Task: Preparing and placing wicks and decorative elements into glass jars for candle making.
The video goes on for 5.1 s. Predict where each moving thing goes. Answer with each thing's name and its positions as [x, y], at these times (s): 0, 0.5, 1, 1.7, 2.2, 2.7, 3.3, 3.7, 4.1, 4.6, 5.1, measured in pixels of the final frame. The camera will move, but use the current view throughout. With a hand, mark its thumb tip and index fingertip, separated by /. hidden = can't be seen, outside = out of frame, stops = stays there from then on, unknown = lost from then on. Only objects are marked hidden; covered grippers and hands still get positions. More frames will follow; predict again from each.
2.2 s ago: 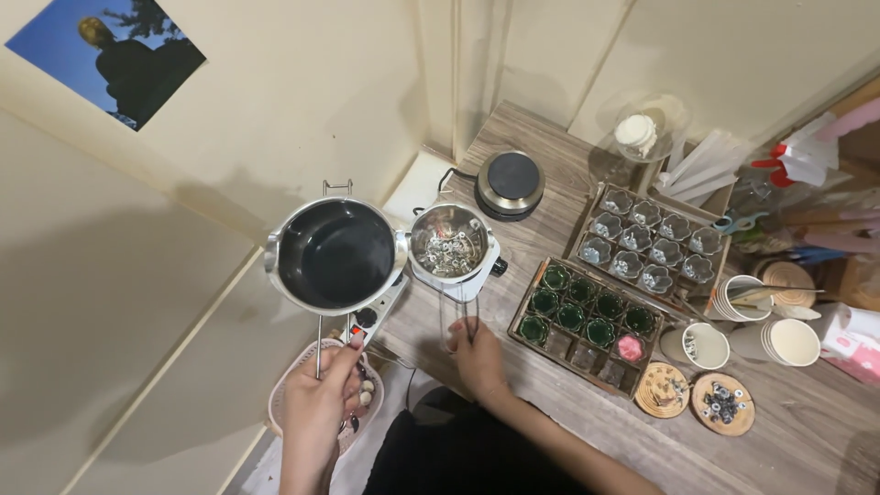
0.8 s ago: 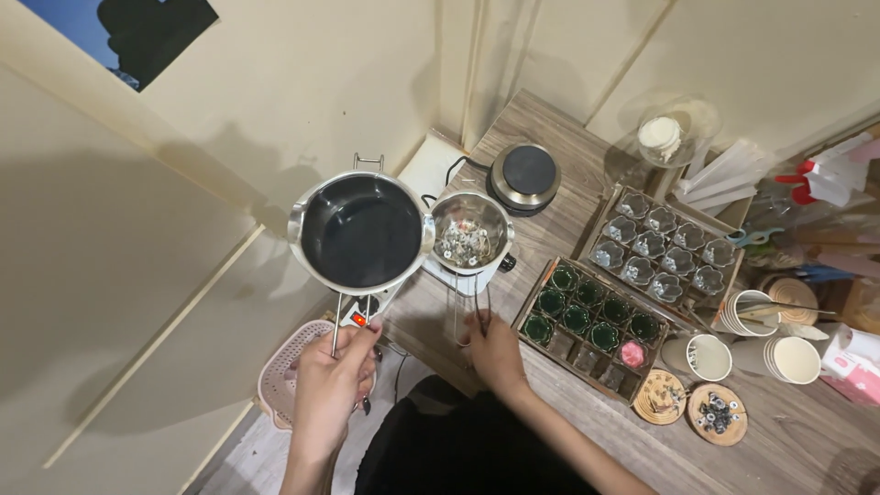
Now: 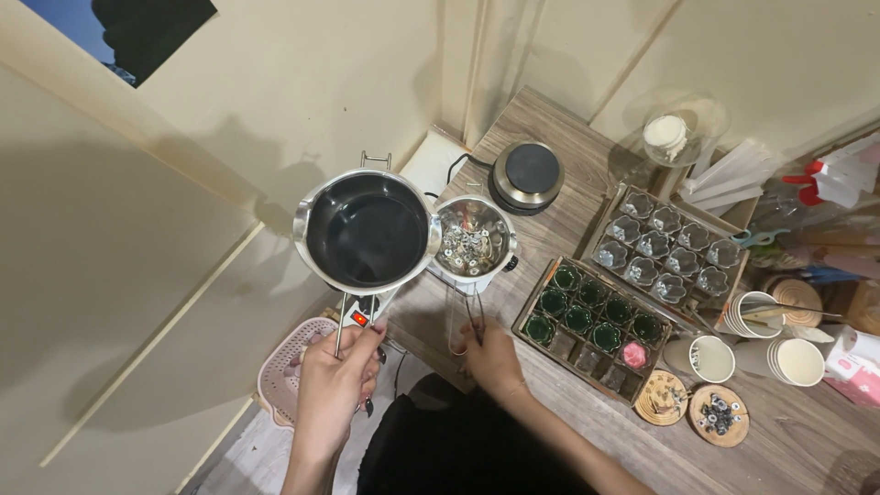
steel melting pot of dark wax: [367, 231] [366, 232] [372, 229] [346, 244] [349, 247] stops
black tweezers: [476, 316] [508, 327] [517, 254] [483, 234] [485, 229] [484, 228] [491, 225] [494, 229] [482, 231] [483, 228] [478, 235]
left hand: [375, 329]/[380, 353] [377, 329]/[377, 356] [384, 326]/[382, 356] [365, 344]/[363, 374] [367, 348]/[374, 369] [368, 344]/[372, 372] [369, 350]/[377, 370] [370, 349]/[373, 377] [370, 351]/[372, 376] [367, 353]/[377, 368] [369, 347]/[368, 375]
right hand: [467, 329]/[464, 333] [491, 323]/[493, 324] [531, 266]/[530, 238] [503, 234]/[491, 227] [498, 231]/[490, 222] [499, 242]/[490, 238] [507, 238]/[495, 227] [503, 228]/[494, 217] [501, 231]/[491, 222] [501, 234]/[487, 226] [489, 230]/[485, 225]

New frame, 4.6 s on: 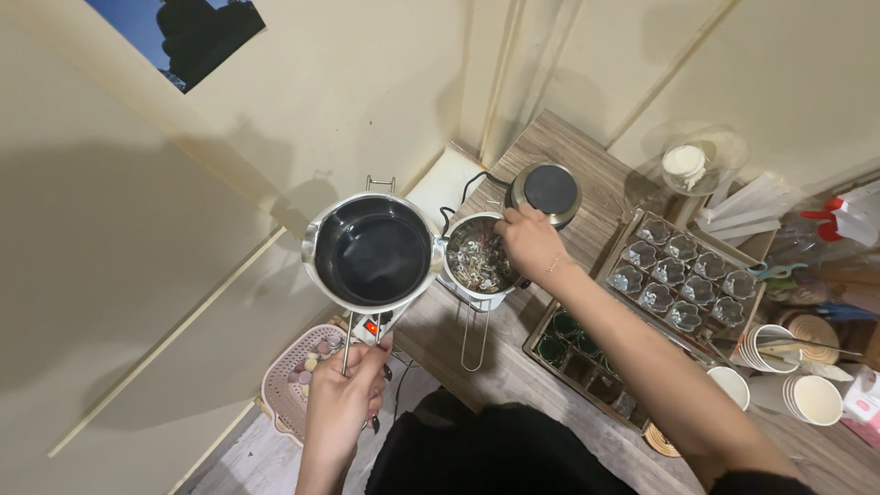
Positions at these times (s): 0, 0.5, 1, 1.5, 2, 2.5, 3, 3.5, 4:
steel melting pot of dark wax: [373, 252] [372, 248] [372, 248] [373, 245] [379, 245] [375, 241] [444, 246] [583, 293] [639, 348]
black tweezers: [498, 238] [492, 244] [504, 242] [519, 248] [497, 258] [517, 269] [651, 349] [695, 427] [832, 484]
left hand: [381, 349]/[389, 364] [382, 343]/[380, 370] [382, 342]/[384, 364] [384, 338]/[377, 372] [384, 341]/[389, 365] [384, 332]/[385, 361] [428, 346]/[418, 368] [547, 394]/[536, 413] [597, 446]/[581, 472]
right hand: [515, 245]/[502, 236] [503, 240]/[500, 235] [512, 244]/[508, 237] [534, 250]/[530, 244] [510, 262]/[515, 258] [524, 281]/[533, 273] [646, 355]/[654, 342] [703, 453]/[703, 443] outside/[832, 483]

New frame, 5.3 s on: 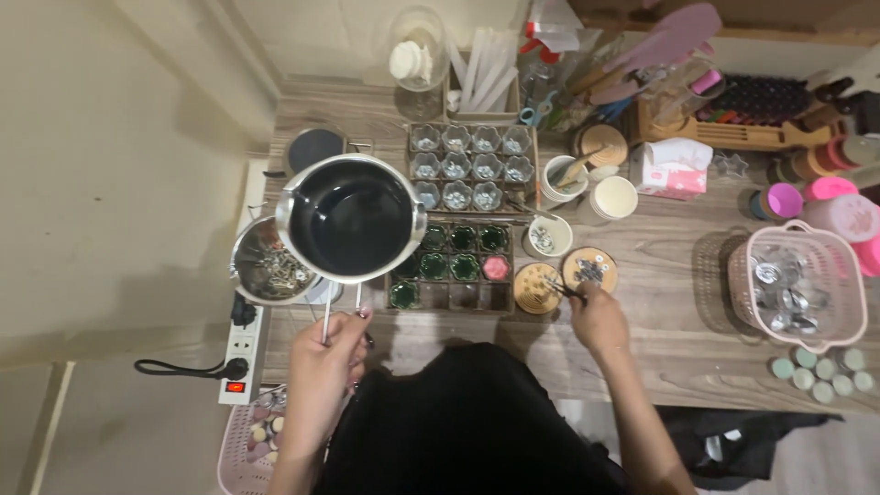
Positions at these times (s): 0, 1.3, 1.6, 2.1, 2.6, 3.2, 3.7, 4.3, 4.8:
steel melting pot of dark wax: [351, 217] [381, 226] [383, 225] [403, 229] [409, 225] [402, 231] [387, 211] [353, 189] [350, 186]
black tweezers: [564, 289] [550, 291] [550, 292] [558, 239] [495, 221] [448, 227] [429, 197] [462, 127] [452, 135]
small wick with metal tab: hidden hidden [537, 282] [539, 222] [452, 224] [422, 232] [393, 207] [433, 126] [435, 134]
left hand: [364, 316]/[362, 343] [386, 324]/[384, 350] [389, 320]/[386, 349] [406, 325]/[402, 356] [414, 319]/[410, 352] [408, 318]/[403, 358] [392, 300]/[394, 324] [363, 268]/[362, 295] [360, 269]/[359, 295]
right hand: [574, 298]/[578, 291] [553, 300]/[562, 297] [555, 300]/[562, 300] [578, 256]/[572, 255] [509, 234]/[512, 219] [456, 235]/[462, 222] [439, 206]/[446, 193] [468, 132]/[474, 124] [459, 142]/[467, 134]

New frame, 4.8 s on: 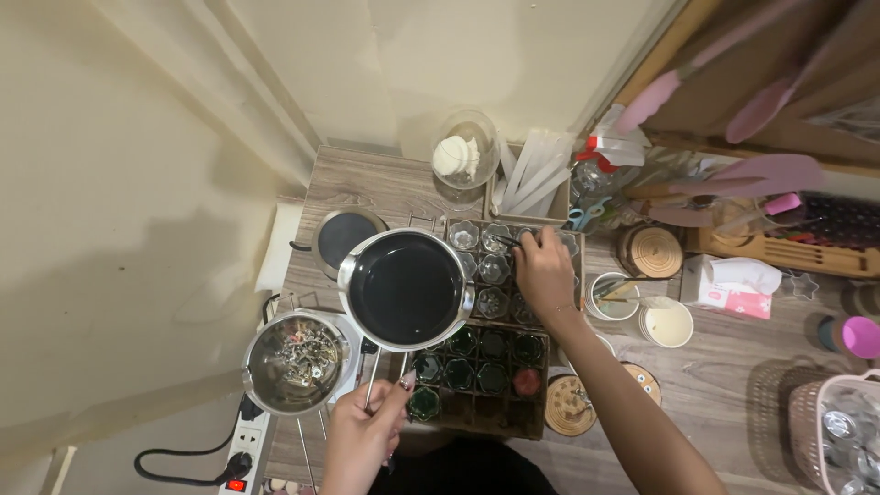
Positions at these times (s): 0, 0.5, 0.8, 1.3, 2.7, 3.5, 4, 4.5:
steel melting pot of dark wax: [404, 289] [402, 289] [407, 294] [435, 302] [476, 378] [462, 373] [423, 326] [399, 307]
black tweezers: [509, 242] [511, 243] [549, 261] [659, 416] [613, 421] [499, 393] [503, 283] [478, 238]
small wick with metal tab: hidden hidden hidden hidden [575, 404] [476, 393] [469, 298] [465, 238]
left hand: [405, 382]/[401, 412] [401, 386]/[396, 416] [403, 394]/[399, 426] [422, 405]/[415, 439] [461, 485]/outside [452, 475]/outside [417, 417]/[416, 441] [401, 396]/[395, 431]
right hand: [516, 249]/[525, 243] [516, 252]/[525, 246] [550, 269]/[563, 264] [659, 423]/[661, 419] [620, 433]/[623, 415] [511, 404]/[523, 393] [503, 287]/[512, 273] [478, 243]/[487, 241]

